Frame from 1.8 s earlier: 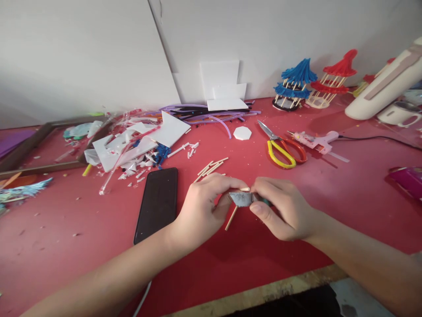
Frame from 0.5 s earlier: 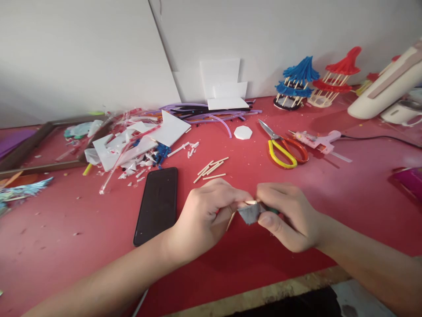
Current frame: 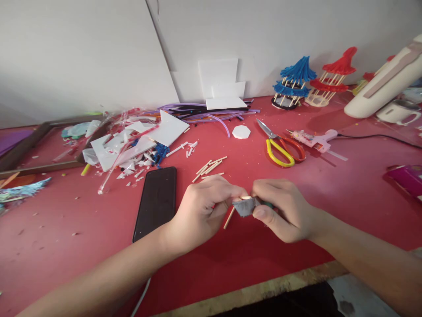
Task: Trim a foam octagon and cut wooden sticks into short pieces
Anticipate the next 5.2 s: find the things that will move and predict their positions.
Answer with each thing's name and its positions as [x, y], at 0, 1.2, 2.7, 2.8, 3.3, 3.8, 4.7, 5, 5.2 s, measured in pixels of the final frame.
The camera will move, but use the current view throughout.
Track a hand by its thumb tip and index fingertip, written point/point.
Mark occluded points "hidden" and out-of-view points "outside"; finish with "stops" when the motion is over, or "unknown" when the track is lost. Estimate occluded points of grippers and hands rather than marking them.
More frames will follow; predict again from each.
teal and black utility knife: [268, 206] [267, 180] [268, 185] stops
short wooden stick: [245, 198] [229, 182] [240, 197] [240, 197] [242, 199] [242, 200] [254, 185] [248, 193] [244, 199]
short wooden stick: [229, 217] [229, 217] [242, 197] [243, 197] [244, 199] [244, 200] [255, 185] [250, 193] [246, 199]
left hand: [232, 197]/[250, 206] [234, 175]/[230, 166] [246, 191]/[234, 166] [246, 194]/[235, 167] [249, 195]/[237, 167] [251, 198]/[242, 172] [240, 182]/[231, 164] [226, 165]/[224, 159] [250, 196]/[241, 175]
right hand: [252, 212]/[272, 213] [254, 178]/[260, 178] [242, 224]/[243, 173] [243, 221]/[243, 175] [244, 223]/[243, 177] [245, 220]/[243, 177] [248, 212]/[253, 167] unknown

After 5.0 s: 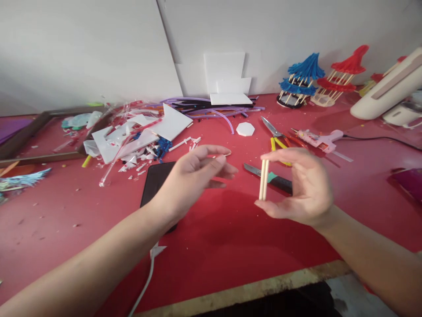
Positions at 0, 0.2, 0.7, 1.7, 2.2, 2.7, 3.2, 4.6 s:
teal and black utility knife: [280, 182] [280, 182] [280, 182] [280, 182] [280, 182] [280, 182] [277, 180] [268, 191]
short wooden stick: [253, 190] [249, 196] [245, 197] [253, 199] [256, 193] [244, 194] [232, 174] [247, 181]
short wooden stick: [256, 190] [252, 196] [248, 197] [248, 199] [231, 208] [228, 208] [225, 208] hidden
left hand: [231, 161]/[229, 155] [255, 193]/[246, 172] [257, 197]/[245, 170] [261, 202]/[246, 170] [231, 210]/[234, 205] [251, 185]/[251, 190] [238, 175]/[236, 181] [245, 189]/[249, 198]

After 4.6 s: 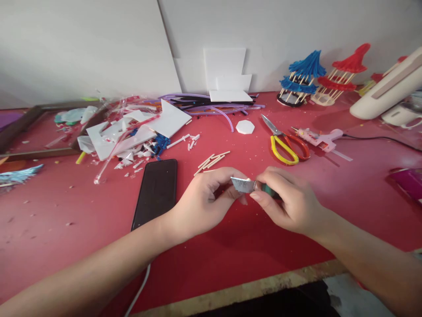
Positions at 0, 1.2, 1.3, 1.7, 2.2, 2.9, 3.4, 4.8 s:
teal and black utility knife: [268, 189] [271, 191] [271, 191] [270, 192] [272, 199] [294, 161] [270, 180] [267, 177]
short wooden stick: [247, 180] [252, 181] [252, 181] [252, 182] [251, 190] [244, 187] [240, 176] [240, 183]
left hand: [245, 187]/[249, 196] [236, 191]/[254, 189] [236, 192]/[253, 190] [236, 192]/[254, 191] [222, 199]/[250, 202] [228, 186]/[242, 199] [244, 177]/[249, 185] [223, 197]/[240, 207]
right hand: [252, 196]/[258, 196] [254, 197]/[267, 201] [253, 196]/[267, 201] [253, 198]/[267, 202] [252, 206]/[271, 207] [278, 163]/[288, 175] [256, 177]/[258, 186] [257, 168]/[273, 179]

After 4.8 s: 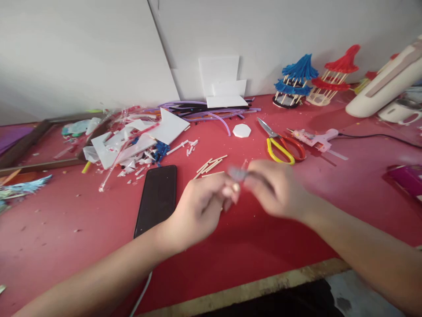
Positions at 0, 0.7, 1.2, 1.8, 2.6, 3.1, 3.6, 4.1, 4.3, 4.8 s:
teal and black utility knife: [260, 180] [255, 186] [253, 187] [255, 191] [258, 187] [257, 192] [255, 190] [275, 163] [258, 185] [255, 183]
short wooden stick: [235, 188] [237, 176] [238, 178] [238, 183] [241, 179] [241, 184] [237, 183] [229, 168] [233, 173] [235, 174]
left hand: [220, 201]/[235, 211] [225, 184]/[239, 187] [220, 191]/[238, 192] [227, 194]/[230, 205] [226, 187]/[240, 193] [217, 194]/[240, 197] [217, 192]/[236, 192] [225, 175]/[229, 175] [223, 184]/[234, 178] [230, 185]/[236, 184]
right hand: [251, 172]/[267, 182] [238, 189]/[246, 195] [238, 191]/[244, 198] [238, 197]/[261, 200] [244, 192]/[256, 199] [242, 198]/[259, 201] [237, 200]/[256, 202] [258, 162]/[271, 176] [238, 190]/[255, 194] [238, 187]/[254, 191]

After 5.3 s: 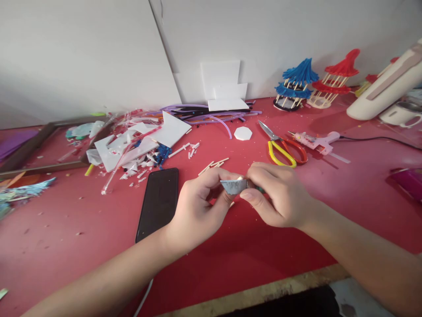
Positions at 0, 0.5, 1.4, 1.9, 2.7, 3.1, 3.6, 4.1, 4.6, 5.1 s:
short wooden stick: [239, 178] [237, 174] [218, 181] [221, 182] [231, 185] [232, 187] [234, 188] [263, 166] [235, 191] [238, 192]
short wooden stick: [231, 205] [231, 205] [231, 205] [231, 201] [233, 179] [233, 189] [235, 189] [265, 169] [237, 191] [240, 193]
left hand: [232, 191]/[240, 188] [235, 185]/[237, 187] [225, 168]/[220, 166] [228, 168]/[226, 173] [238, 182]/[229, 169] [239, 181]/[230, 170] [235, 174]/[230, 168] [203, 150]/[228, 156] [248, 194]/[234, 167] [250, 199]/[233, 169]
right hand: [241, 193]/[257, 196] [239, 186]/[256, 192] [244, 182]/[251, 180] [237, 197]/[234, 202] [242, 193]/[238, 161] [238, 213]/[238, 162] [239, 208]/[240, 162] [256, 195]/[299, 143] [243, 212]/[257, 162] [245, 215]/[260, 161]

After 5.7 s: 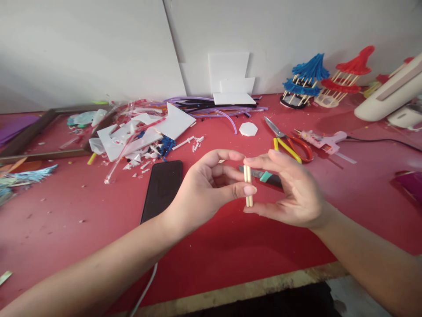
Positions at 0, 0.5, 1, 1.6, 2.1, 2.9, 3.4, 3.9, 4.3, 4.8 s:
short wooden stick: [247, 186] [246, 186] [246, 188] [224, 161] [223, 188] [220, 195] hidden hidden hidden hidden
short wooden stick: [250, 186] [249, 186] [249, 188] [239, 203] [239, 203] [240, 203] [249, 181] [250, 187] [254, 188] [257, 194]
short wooden stick: hidden hidden hidden hidden hidden hidden [246, 181] [247, 184] [251, 188] [253, 193]
left hand: [257, 194]/[243, 162] [258, 189]/[243, 162] [257, 190]/[244, 163] [231, 155]/[223, 147] [223, 189]/[227, 178] [210, 174]/[217, 175] [250, 189]/[248, 197] [257, 192]/[249, 203] [262, 199]/[255, 202] [261, 208]/[256, 196]
right hand: [249, 210]/[274, 152] [249, 210]/[276, 150] [250, 211]/[271, 148] [243, 220]/[234, 194] [248, 182]/[249, 180] [244, 223]/[235, 193] [241, 207]/[252, 163] [243, 221]/[250, 165] [245, 218]/[249, 163] [246, 225]/[251, 170]

